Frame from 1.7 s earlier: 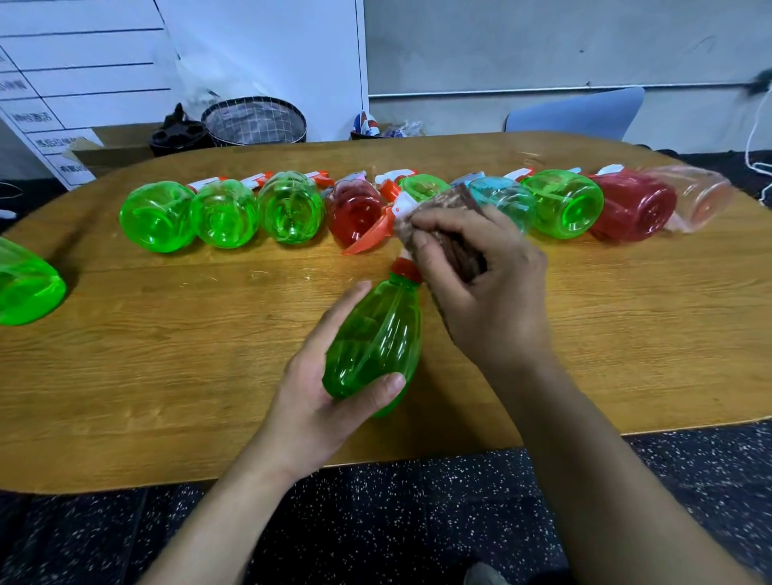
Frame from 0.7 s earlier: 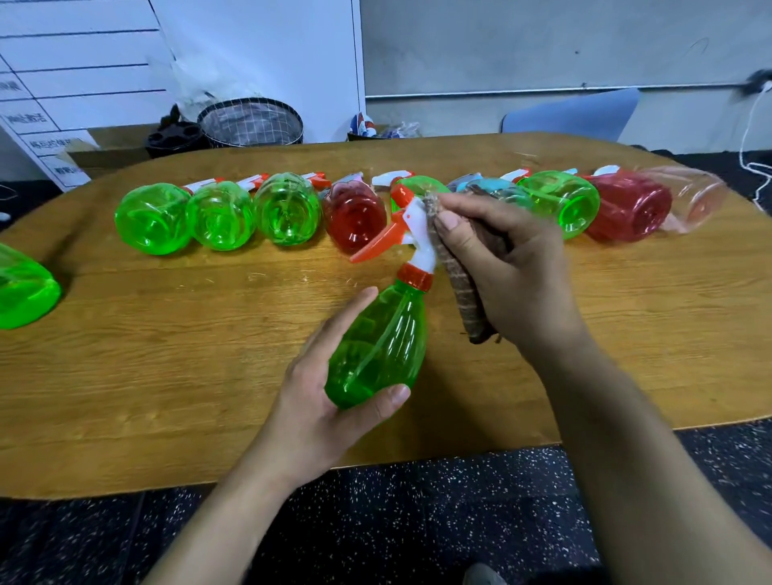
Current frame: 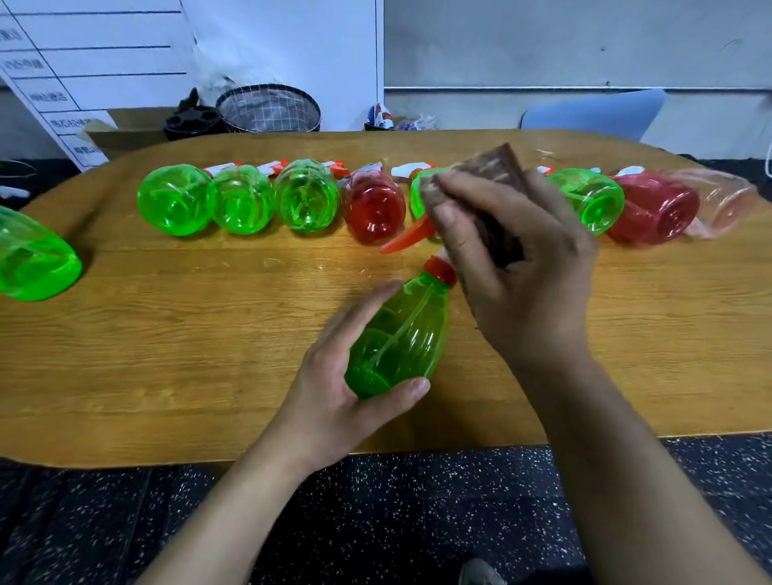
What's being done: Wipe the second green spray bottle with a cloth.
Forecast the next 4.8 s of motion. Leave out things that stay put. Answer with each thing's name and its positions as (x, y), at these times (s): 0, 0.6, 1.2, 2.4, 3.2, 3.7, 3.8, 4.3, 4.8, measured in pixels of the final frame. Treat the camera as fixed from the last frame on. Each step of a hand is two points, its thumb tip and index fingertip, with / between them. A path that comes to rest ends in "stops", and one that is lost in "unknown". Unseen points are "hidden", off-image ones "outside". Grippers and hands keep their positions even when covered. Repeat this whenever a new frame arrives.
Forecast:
green spray bottle with orange trigger: (407, 327) (352, 294) (355, 300) (361, 297) (389, 316) stops
brown checked cloth: (489, 205) (421, 309) (418, 313) (457, 293) (474, 240) (444, 247) (472, 246) stops
left hand: (424, 385)/(399, 284) (357, 330)/(330, 260) (373, 340)/(344, 268) (388, 336)/(341, 253) (410, 358)/(379, 273) stops
right hand: (453, 200)/(459, 173) (416, 269)/(408, 255) (414, 278)/(406, 261) (462, 249)/(468, 237) (448, 220)/(451, 198) (416, 242)/(414, 219) (443, 220)/(446, 199) (451, 220)/(457, 202) (446, 224)/(451, 204)

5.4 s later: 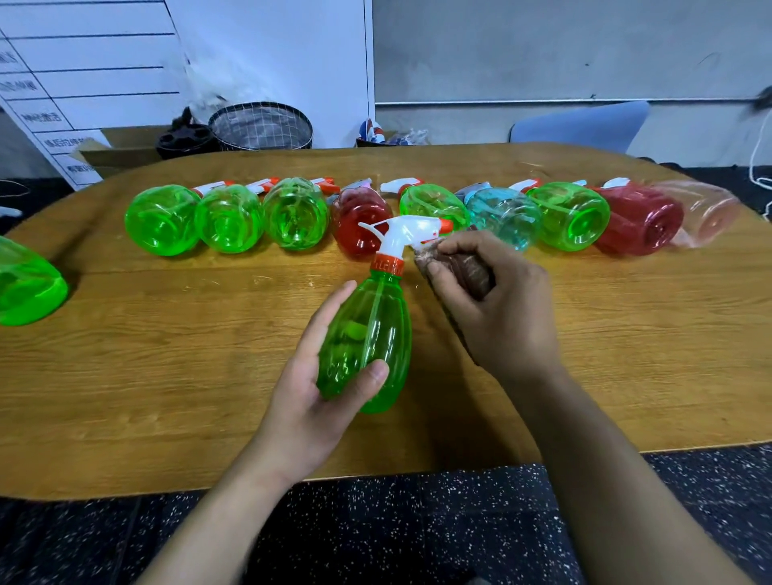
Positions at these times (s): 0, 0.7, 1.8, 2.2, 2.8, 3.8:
green spray bottle with orange trigger: (370, 330) (371, 332) (328, 285) (320, 297) (311, 289) (293, 274)
brown checked cloth: (458, 277) (500, 280) (422, 314) (395, 320) (363, 253) (335, 285)
left hand: (381, 370)/(356, 290) (388, 372)/(358, 291) (350, 350)/(294, 242) (365, 353)/(290, 245) (340, 329)/(283, 232) (314, 322)/(263, 223)
right hand: (434, 264)/(439, 251) (480, 241)/(489, 238) (392, 276)/(391, 267) (377, 263)/(370, 261) (338, 255)/(338, 234) (312, 292)/(304, 275)

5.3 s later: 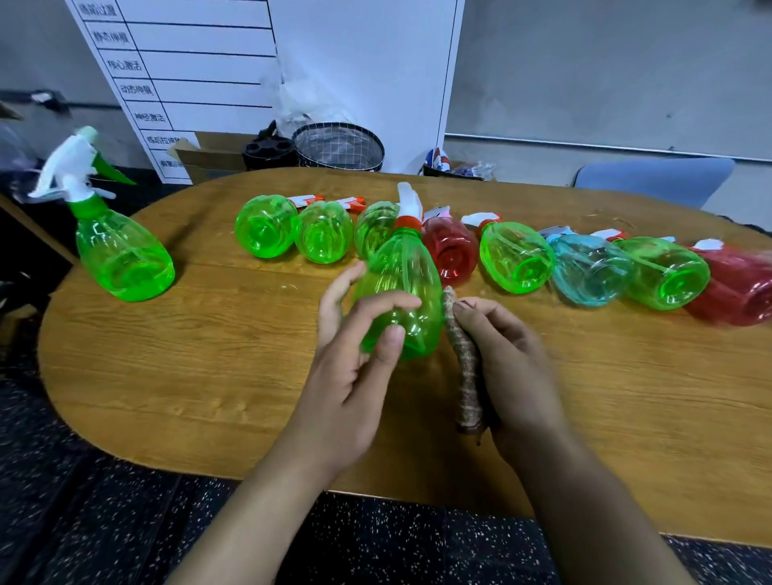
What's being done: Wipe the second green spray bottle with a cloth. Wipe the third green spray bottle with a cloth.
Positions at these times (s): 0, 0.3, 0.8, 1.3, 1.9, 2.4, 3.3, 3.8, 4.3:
green spray bottle with orange trigger: (402, 283) (351, 305) (206, 316) (107, 294) (107, 310) stops
brown checked cloth: (468, 365) (418, 365) (267, 358) (243, 347) (342, 330) (359, 306) (556, 387) (511, 356) (503, 312)
green spray bottle with orange trigger: (268, 226) (268, 226) (268, 226) (268, 226) (268, 226) (269, 220) (513, 336) (465, 342) (460, 365)
left hand: (406, 331)/(430, 316) (373, 374)/(328, 262) (227, 343)/(160, 279) (126, 317)/(38, 281) (272, 283)/(214, 238) (288, 251)/(249, 190) (533, 418)/(469, 309) (493, 393)/(452, 327) (456, 375)/(435, 317)
right hand: (456, 309)/(448, 311) (410, 315)/(405, 319) (254, 321)/(253, 318) (233, 315)/(230, 303) (334, 298)/(331, 288) (355, 276)/(352, 268) (573, 346)/(541, 323) (516, 333)/(500, 305) (506, 315)/(488, 285)

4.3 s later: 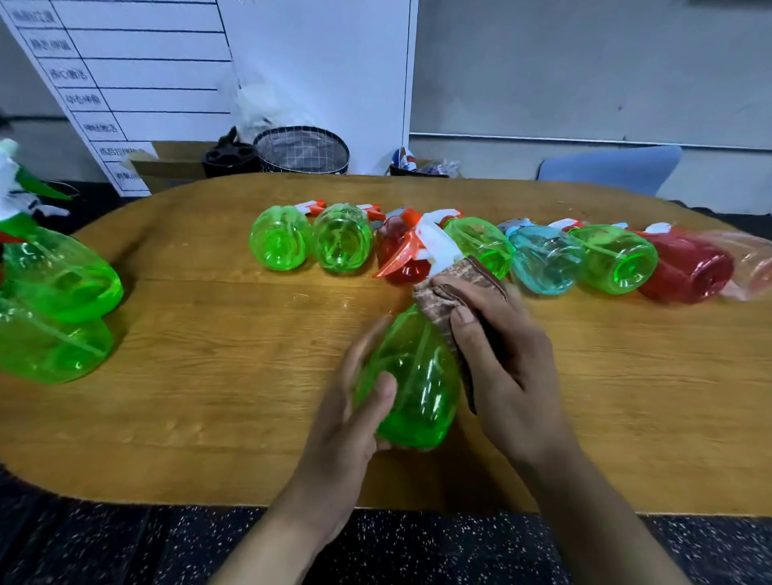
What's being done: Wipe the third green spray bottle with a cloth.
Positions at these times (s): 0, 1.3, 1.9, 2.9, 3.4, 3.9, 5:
brown checked cloth: (456, 308) (393, 419) (407, 382) (418, 377) (447, 317) (428, 368) (463, 326)
left hand: (405, 376)/(390, 317) (343, 358)/(401, 325) (339, 347)/(389, 320) (374, 363)/(393, 316) (382, 363)/(396, 312) (371, 360)/(397, 317) (398, 372)/(393, 308)
right hand: (459, 311)/(440, 281) (385, 437)/(357, 417) (399, 408)/(372, 382) (423, 405)/(387, 384) (442, 333)/(419, 299) (434, 393)/(396, 378) (486, 317)/(468, 296)

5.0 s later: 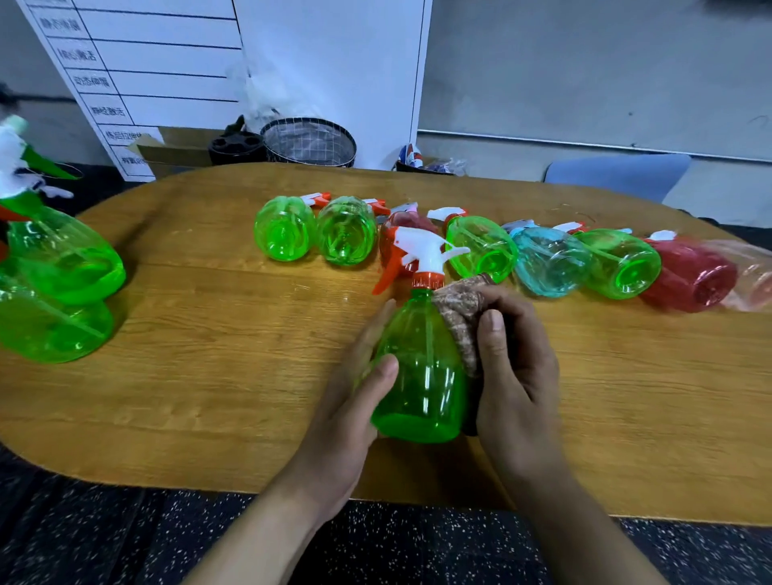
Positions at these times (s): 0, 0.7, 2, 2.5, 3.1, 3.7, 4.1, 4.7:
brown checked cloth: (464, 323) (407, 393) (402, 387) (466, 331) (447, 335) (466, 323) (415, 392) (412, 379)
green spray bottle with orange trigger: (421, 357) (398, 346) (408, 351) (406, 346) (410, 357) (416, 365) (405, 346) (409, 350)
left hand: (398, 366)/(395, 302) (388, 352)/(391, 295) (357, 340)/(395, 301) (406, 361)/(385, 295) (387, 358)/(399, 303) (386, 355)/(401, 304) (379, 346)/(394, 297) (372, 350)/(395, 304)
right hand: (487, 315)/(470, 294) (400, 412)/(372, 398) (392, 410)/(366, 390) (477, 340)/(468, 313) (436, 356)/(414, 320) (454, 339)/(437, 307) (420, 412)/(388, 397) (409, 400)/(384, 371)

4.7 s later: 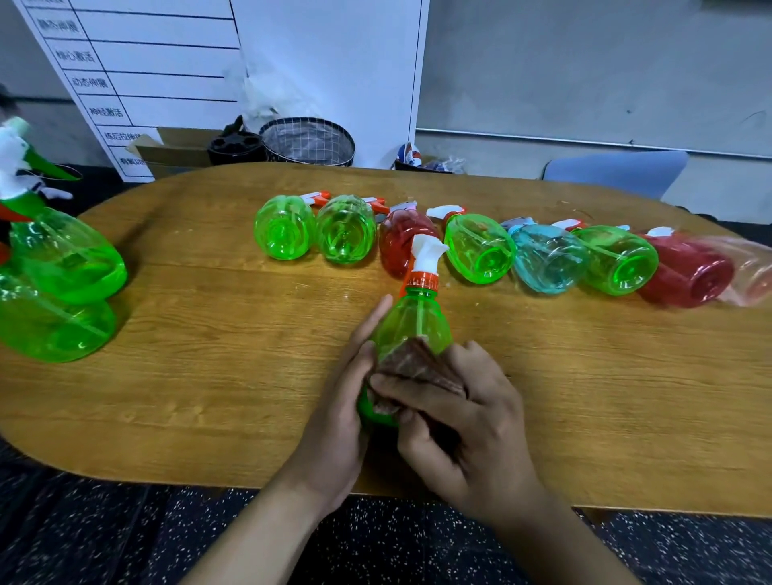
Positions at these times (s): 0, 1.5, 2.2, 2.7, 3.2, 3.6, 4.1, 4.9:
brown checked cloth: (413, 374) (409, 375) (413, 388) (424, 349) (487, 326) (405, 380) (494, 317) (437, 346)
left hand: (373, 346)/(395, 301) (375, 346)/(393, 296) (377, 343)/(399, 299) (359, 343)/(392, 305) (362, 333)/(391, 291) (355, 326)/(390, 296) (405, 358)/(384, 289) (396, 334)/(383, 291)
right hand: (409, 395)/(385, 367) (411, 399)/(387, 368) (412, 411)/(385, 388) (413, 377)/(397, 341) (493, 324)/(476, 301) (401, 405)/(377, 374) (477, 329)/(517, 275) (441, 363)/(431, 305)

